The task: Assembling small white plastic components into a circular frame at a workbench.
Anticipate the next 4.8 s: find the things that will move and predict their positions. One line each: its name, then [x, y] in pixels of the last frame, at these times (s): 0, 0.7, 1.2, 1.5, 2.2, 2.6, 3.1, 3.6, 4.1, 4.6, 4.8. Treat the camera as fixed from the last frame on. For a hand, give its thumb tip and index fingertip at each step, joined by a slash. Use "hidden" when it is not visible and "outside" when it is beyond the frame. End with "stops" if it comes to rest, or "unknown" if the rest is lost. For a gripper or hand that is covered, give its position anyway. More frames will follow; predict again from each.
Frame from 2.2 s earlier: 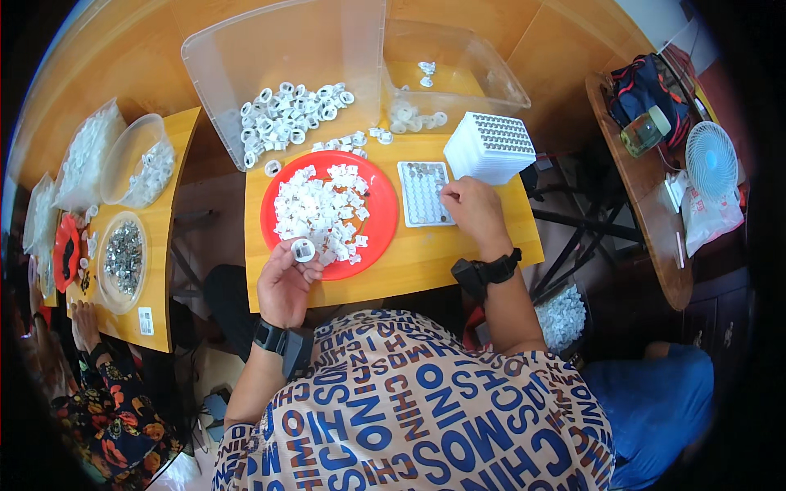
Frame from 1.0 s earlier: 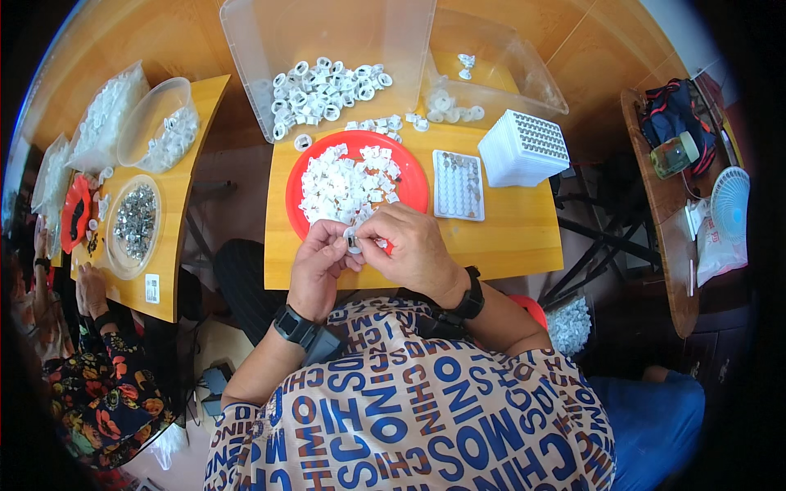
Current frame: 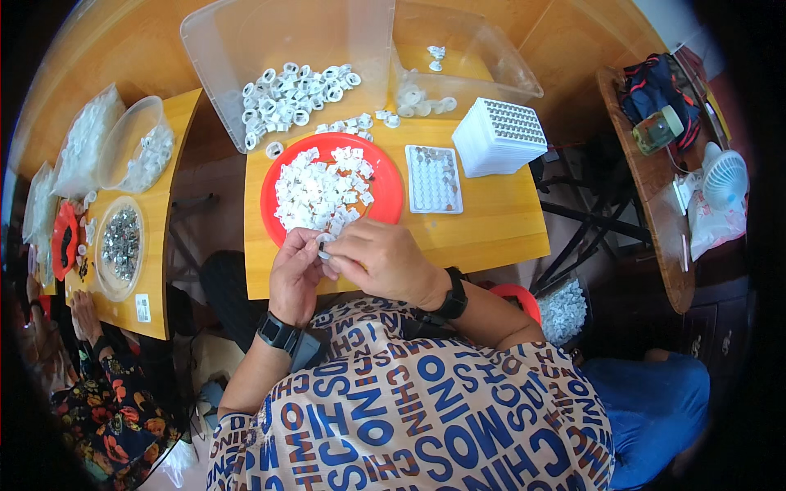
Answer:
white circular plastic frame: [324, 245] [332, 249] [333, 250] [334, 253] [337, 256] [335, 256] [330, 248] [333, 252] stops
left hand: [307, 238]/[319, 238] [319, 240]/[329, 243] [322, 241]/[330, 241] [324, 244]/[333, 246] [324, 243]/[335, 247] [321, 242]/[334, 246] [314, 239]/[323, 239] [323, 243]/[330, 243] stops

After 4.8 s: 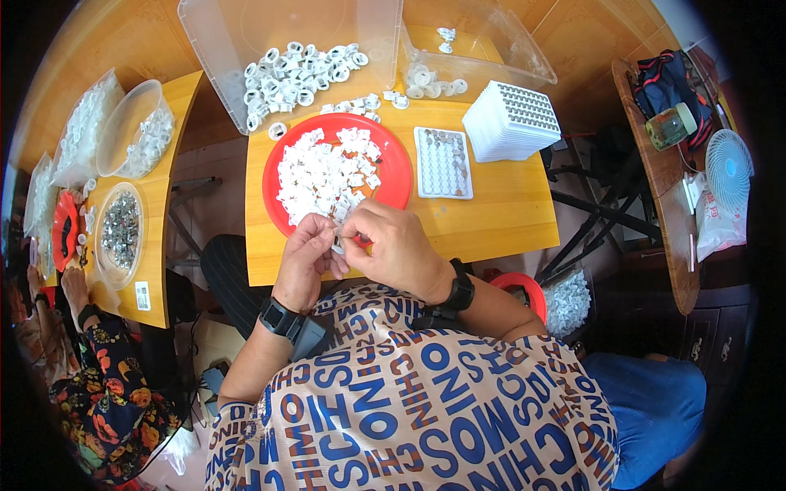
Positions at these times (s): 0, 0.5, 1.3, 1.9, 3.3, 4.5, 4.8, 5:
white circular plastic frame: [338, 239] [333, 233] [329, 232] [331, 235] [329, 222] [331, 195] [325, 192] [323, 193]
small silver button battery: hidden hidden hidden hidden hidden [354, 200] [343, 200] [330, 196]
left hand: [327, 227]/[334, 231] [319, 225]/[324, 227] [311, 225]/[322, 223] [313, 229]/[325, 226] [322, 219]/[322, 216] [300, 179]/[325, 175] [293, 175]/[319, 171] [294, 180]/[316, 175]
right hand: [351, 240]/[356, 237] [347, 241]/[342, 236] [345, 239]/[349, 235] [339, 237]/[348, 233] [338, 225]/[331, 227] [363, 205]/[363, 194] [353, 204]/[354, 197] [343, 199]/[344, 192]

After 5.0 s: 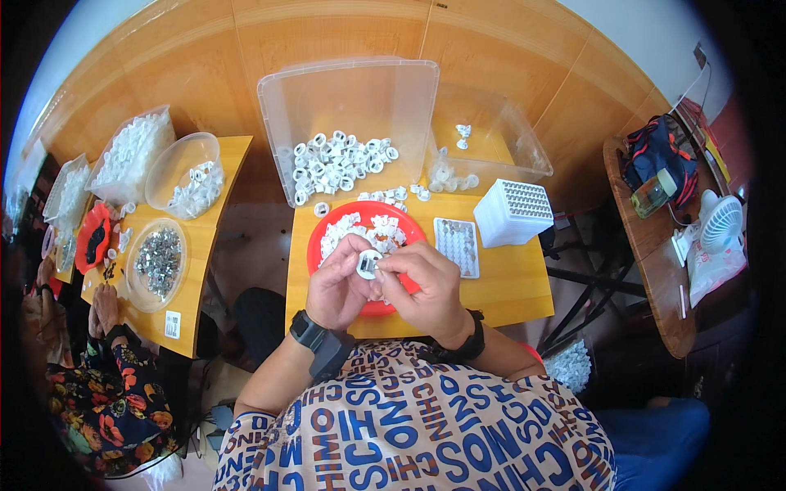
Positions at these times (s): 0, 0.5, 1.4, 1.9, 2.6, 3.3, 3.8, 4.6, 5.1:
white circular plastic frame: [370, 264] [370, 265] [371, 277] [370, 282] stops
left hand: [350, 252]/[365, 251] [359, 257]/[366, 256] [362, 267]/[365, 269] [361, 271]/[366, 273] stops
right hand: [386, 270]/[388, 265] [381, 269]/[385, 271] [381, 277]/[385, 278] [382, 283]/[383, 282] [375, 287]/[379, 287] [371, 281]/[378, 282] [367, 280]/[370, 280] [374, 280]/[372, 276] [376, 287]/[380, 283]

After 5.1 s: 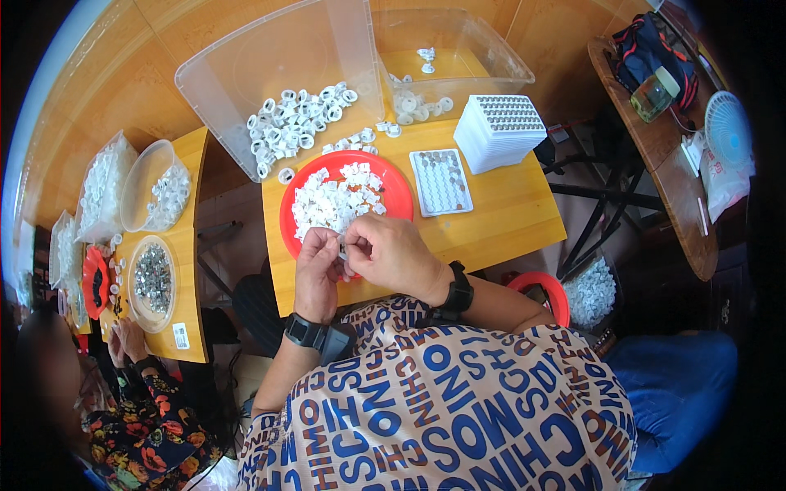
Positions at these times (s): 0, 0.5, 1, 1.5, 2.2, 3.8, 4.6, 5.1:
left hand: [330, 238]/[336, 239] [334, 241]/[339, 245] [333, 241]/[341, 245] [313, 238]/[324, 238] [316, 238]/[326, 239] [316, 237]/[326, 243] [319, 250]/[328, 246] [323, 248]/[333, 244]
right hand: [353, 248]/[357, 243] [355, 250]/[362, 251] [353, 254]/[360, 252] [353, 257]/[343, 248] [346, 246]/[343, 242] [351, 261]/[346, 255] [352, 257]/[347, 254] [347, 250]/[352, 246]

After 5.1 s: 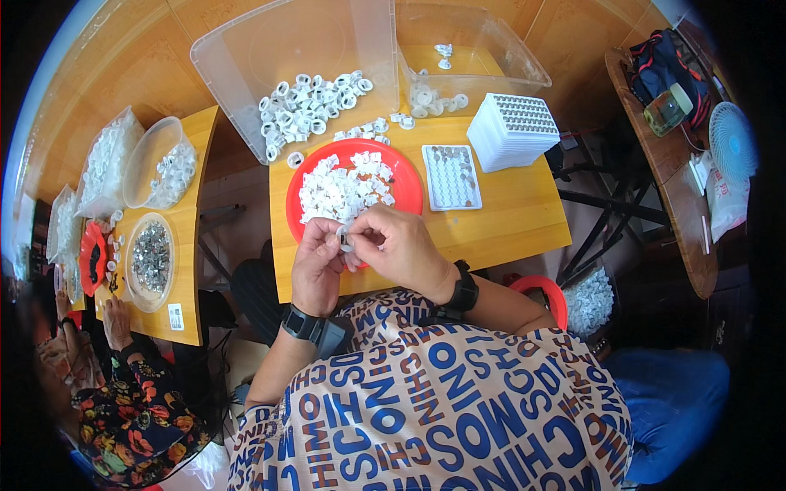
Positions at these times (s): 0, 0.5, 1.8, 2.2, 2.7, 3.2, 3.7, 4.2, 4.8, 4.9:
small silver button battery: hidden hidden hidden hidden [396, 212] [356, 229] [357, 231] [348, 239] stops
right hand: [354, 238]/[360, 235] [353, 234]/[358, 233] [474, 186]/[475, 183] [472, 180]/[477, 183] [406, 208]/[404, 207] [362, 229]/[357, 226] [365, 234]/[360, 228] [360, 238]/[361, 233] stops

